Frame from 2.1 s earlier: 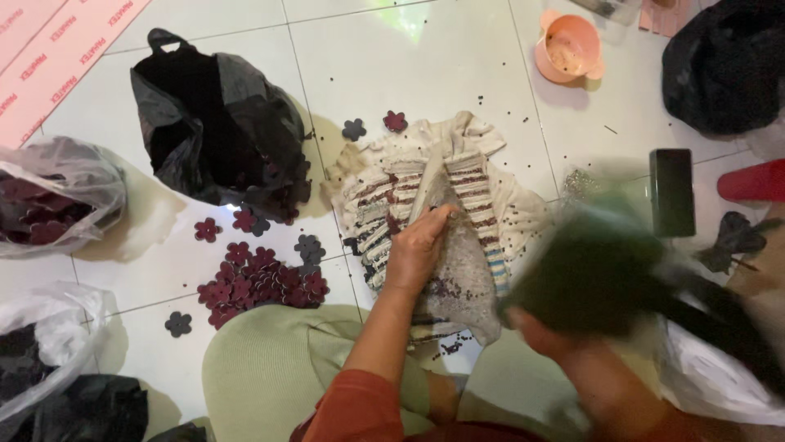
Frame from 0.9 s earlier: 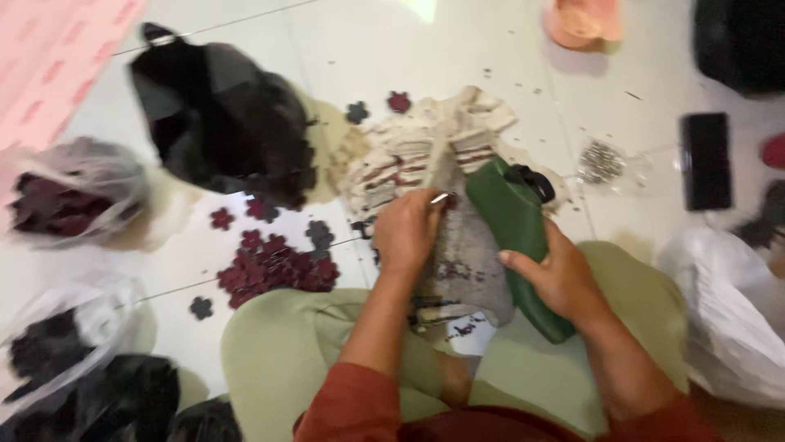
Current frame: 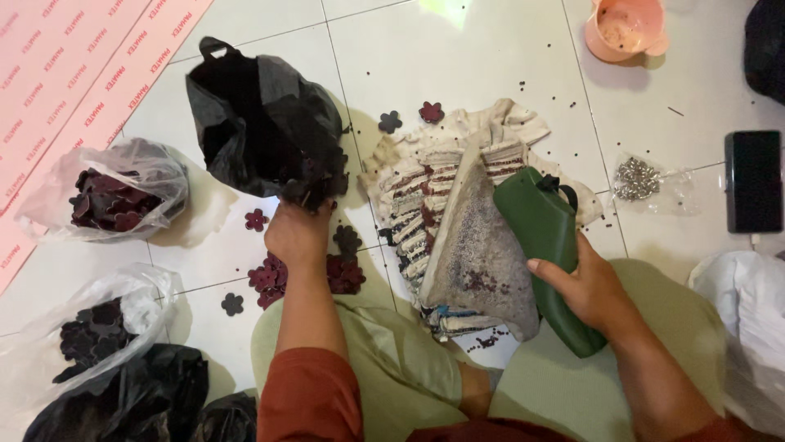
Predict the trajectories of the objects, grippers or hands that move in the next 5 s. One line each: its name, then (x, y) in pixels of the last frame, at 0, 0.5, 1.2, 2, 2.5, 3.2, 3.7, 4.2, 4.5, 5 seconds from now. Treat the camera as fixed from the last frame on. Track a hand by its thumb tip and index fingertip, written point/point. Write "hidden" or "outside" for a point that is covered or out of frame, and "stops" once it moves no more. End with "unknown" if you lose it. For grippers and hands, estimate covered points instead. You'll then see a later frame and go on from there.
green plastic shoe last: (546, 252) (540, 250) (536, 248) (536, 249) (535, 247) (535, 248) (536, 248) (663, 224) (507, 239) (694, 299)
thin metal hole punch: (338, 210) (375, 204) (404, 207) (438, 211) (431, 193) (447, 198) (464, 200) hidden hidden hidden
left hand: (329, 200)/(300, 210) (403, 216)/(375, 211) (462, 225)/(445, 192) (454, 214)/(450, 208) (447, 201)/(448, 191) (461, 208)/(467, 203) (468, 211)/(473, 203) (473, 217)/(479, 204) (468, 226)/(473, 207) (475, 216)/(481, 198)
right hand: (535, 264)/(557, 228) (529, 262)/(546, 230) (528, 264)/(549, 226) (525, 265)/(548, 224) (525, 265)/(551, 226) (519, 269)/(550, 229) (525, 271)/(552, 240) (581, 311)/(625, 233) (501, 279)/(541, 217) (532, 295)/(602, 226)

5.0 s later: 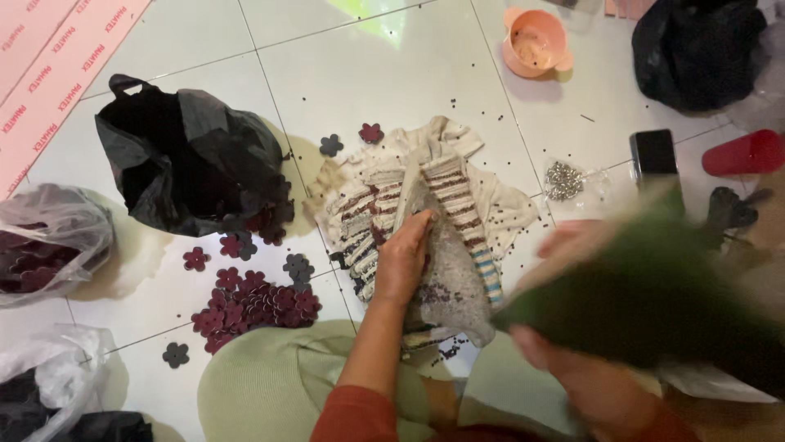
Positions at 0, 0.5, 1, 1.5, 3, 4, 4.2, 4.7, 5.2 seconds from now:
green plastic shoe last: (619, 289) (634, 259) (479, 262) (486, 254) (481, 241) (475, 239) stops
thin metal hole punch: hidden (428, 221) (408, 214) (410, 222) (417, 250) (378, 194) (380, 197) (393, 207) (417, 218)
maroon flower cutout: hidden hidden hidden (422, 224) (339, 307) stops
maroon flower cutout: (420, 262) (420, 262) (420, 262) (420, 262) (418, 264) (431, 220) stops
left hand: (424, 230)/(427, 212) (424, 229)/(424, 214) (416, 221)/(417, 208) (410, 229)/(404, 208) (421, 262)/(414, 246) (399, 208)/(397, 199) (404, 211)/(403, 204) (412, 213)/(412, 207) (424, 224)/(427, 214)
right hand: (483, 303)/(534, 231) (497, 307)/(529, 244) (469, 287)/(499, 231) (474, 274)/(500, 225) (466, 255)/(496, 211) stops

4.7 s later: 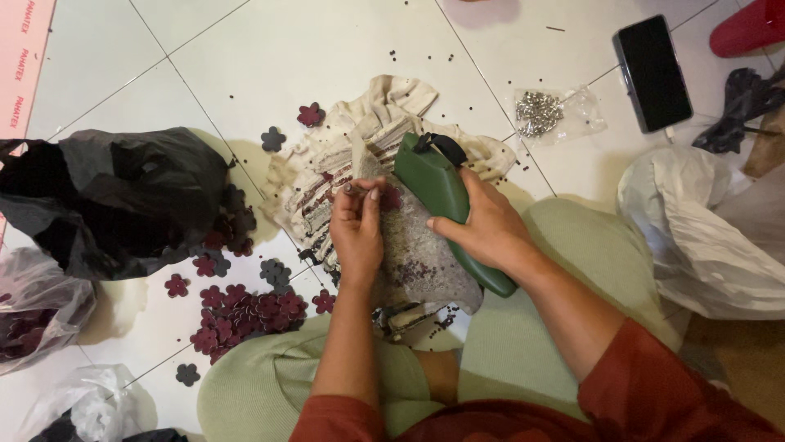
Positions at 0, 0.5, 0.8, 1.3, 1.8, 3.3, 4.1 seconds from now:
green plastic shoe last: (444, 204) (444, 205) (498, 173) (424, 219) (441, 208) (467, 184) (464, 183)
thin metal hole punch: (352, 189) (378, 196) hidden hidden hidden (389, 196) (355, 202)
left hand: (373, 190)/(371, 185) (387, 199)/(388, 189) (395, 200)/(394, 185) (403, 204)/(404, 194) (405, 202)/(403, 184) (391, 203)/(381, 183) (363, 211)/(354, 205)
right hand: (434, 226)/(463, 168) (434, 225)/(468, 169) (461, 255)/(480, 184) (419, 247)/(446, 171) (445, 239)/(470, 172) (453, 203)/(476, 153) (447, 197)/(471, 149)

